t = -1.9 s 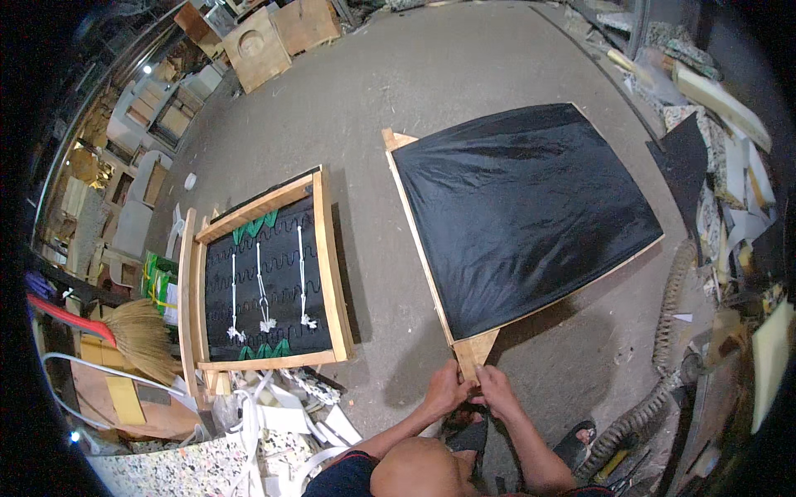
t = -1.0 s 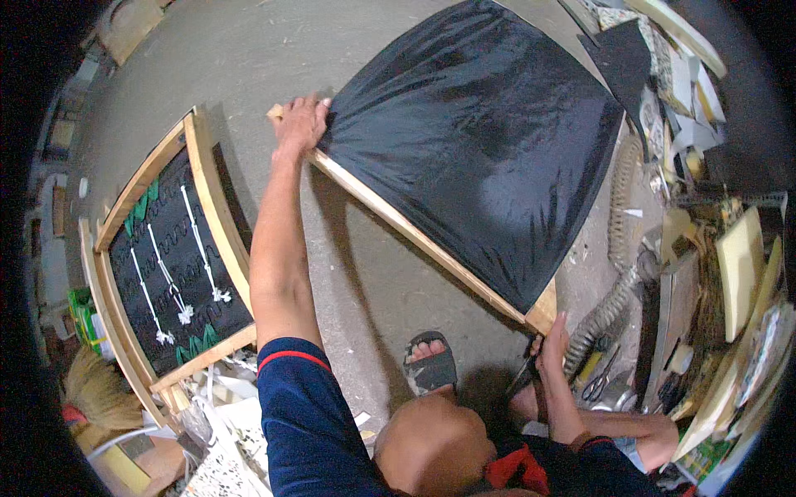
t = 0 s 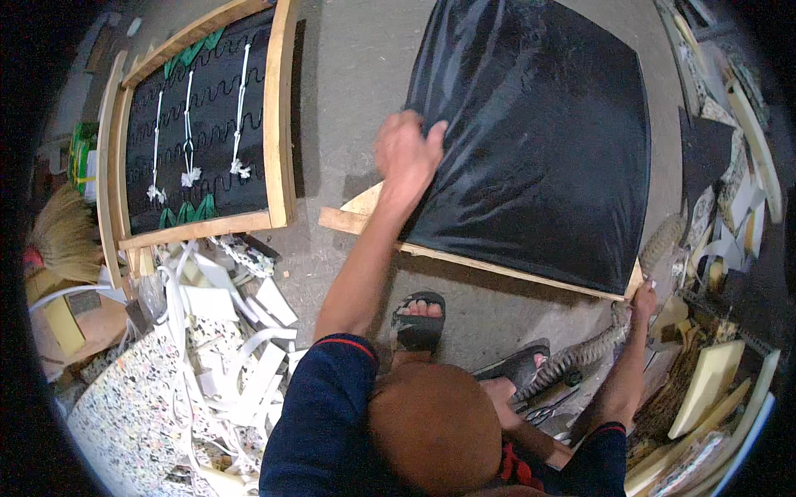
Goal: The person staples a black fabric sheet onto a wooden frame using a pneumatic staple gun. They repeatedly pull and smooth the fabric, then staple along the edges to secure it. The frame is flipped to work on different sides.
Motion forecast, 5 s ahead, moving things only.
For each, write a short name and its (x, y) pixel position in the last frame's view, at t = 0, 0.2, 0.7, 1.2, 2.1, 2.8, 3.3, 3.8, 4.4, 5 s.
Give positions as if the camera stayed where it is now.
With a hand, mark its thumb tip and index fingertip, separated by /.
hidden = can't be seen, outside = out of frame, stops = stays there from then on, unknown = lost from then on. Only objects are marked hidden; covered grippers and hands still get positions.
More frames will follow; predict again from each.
wooden frame covered in black fabric: (529, 147) (529, 146) (532, 145) (531, 144) (529, 140) (523, 191) (531, 212) (557, 155) (545, 209) (546, 204)
left hand: (435, 129)/(414, 126) (443, 105)/(424, 99) (428, 91)/(421, 85) (442, 78)/(430, 84) (431, 75)/(417, 78) (429, 72)/(409, 64) (510, 262)/(518, 256) (511, 265)/(521, 260) stops
right hand: (649, 275)/(641, 286) (650, 279)/(645, 288) (652, 279)/(644, 287) (651, 281)/(648, 288) (646, 280)/(643, 287) (649, 280)/(652, 286) (544, 274)/(550, 262) (545, 276)/(546, 267) (544, 277)/(548, 272) (537, 279)/(543, 266)

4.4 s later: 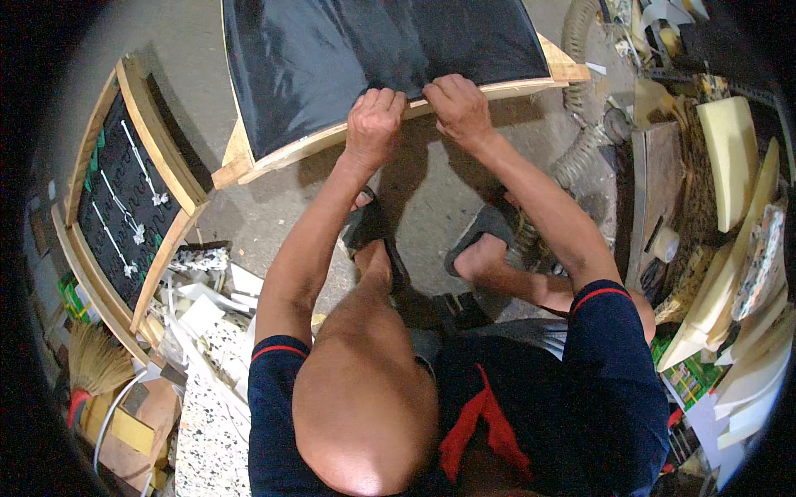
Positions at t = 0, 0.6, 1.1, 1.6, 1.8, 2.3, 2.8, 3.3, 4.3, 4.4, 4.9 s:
wooden frame covered in black fabric: (379, 43) (378, 40) (379, 51) (380, 63) (374, 68) (376, 75) (371, 82) (364, 79) stops
yellow pneumatic staple gun: hidden (564, 206) (564, 206) (564, 206) (565, 204) (503, 103) (468, 97) (425, 105) (418, 103) (420, 104) (400, 111)
left hand: (398, 110)/(403, 100) (397, 111)/(401, 99) (414, 121)/(416, 93) (416, 121)/(419, 95) (416, 120)/(419, 92) (416, 121)/(420, 91) (419, 123)/(421, 95) (410, 131)/(411, 119) (337, 133)/(339, 119) (338, 132)/(338, 124) (341, 138)/(342, 122)
right hand: (435, 103)/(432, 95) (431, 110)/(427, 94) (435, 116)/(434, 96) (548, 217)/(575, 214) (549, 221)/(565, 220) (512, 141)/(517, 128) (495, 130)/(494, 116) (455, 140)/(453, 128) (441, 137)/(450, 133) (442, 139)/(454, 135) (422, 143)/(436, 141)

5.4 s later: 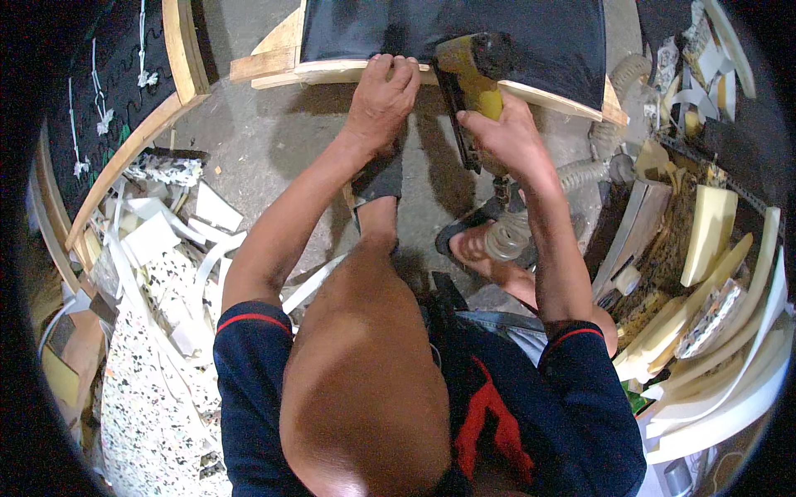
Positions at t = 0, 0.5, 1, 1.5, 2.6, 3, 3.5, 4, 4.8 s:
wooden frame covered in black fabric: (442, 31) (443, 21) (445, 28) (445, 29) (448, 16) (501, 9) (509, 9) (493, 17) (478, 22)
yellow pneumatic staple gun: (470, 75) (455, 69) (456, 66) (426, 61) (534, 71) (677, 204) (631, 174) (643, 161) (635, 133)
left hand: (406, 87)/(412, 61) (351, 77)/(359, 54) (343, 67)/(348, 59) (348, 78)/(356, 59) (357, 92)/(346, 69) (473, 90)/(478, 81) (536, 92)/(546, 89) (542, 95)/(549, 94) (534, 109)/(556, 95)
right hand: (465, 115)/(471, 107) (454, 112)/(464, 101) (449, 109)/(457, 99) (431, 108)/(440, 96) (524, 122)/(531, 102) (648, 219)/(654, 210) (589, 186)/(590, 178) (601, 168)/(602, 163) (600, 143)/(598, 142)

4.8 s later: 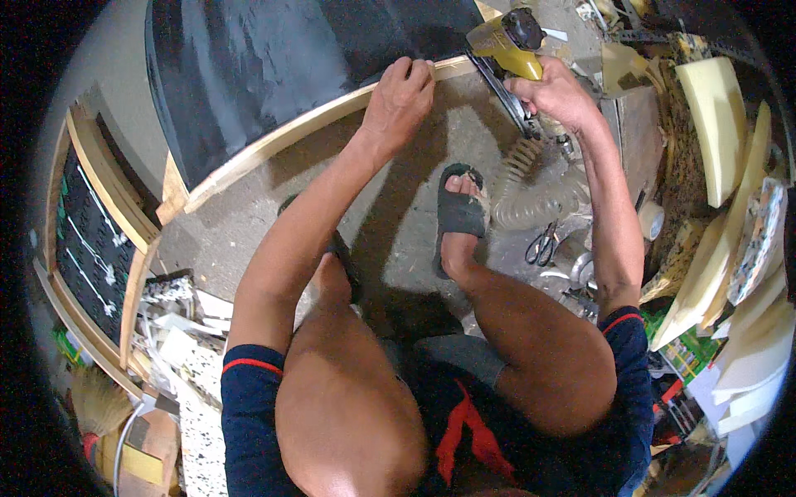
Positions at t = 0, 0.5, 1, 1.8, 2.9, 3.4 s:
wooden frame covered in black fabric: (298, 56) (299, 70) (304, 73) (274, 37) (298, 37) (229, 40)
yellow pneumatic staple gun: (506, 50) (476, 51) (433, 64) (523, 195) (549, 236) (549, 236)
left hand: (417, 93)/(430, 64) (411, 98)/(423, 68) (378, 119)/(379, 92) (183, 193)/(170, 189) (168, 180)/(176, 199) (246, 223)/(259, 229)
right hand: (507, 85)/(508, 84) (491, 88)/(498, 89) (460, 101)/(464, 93) (528, 210)/(544, 188) (418, 85)/(417, 94) outside

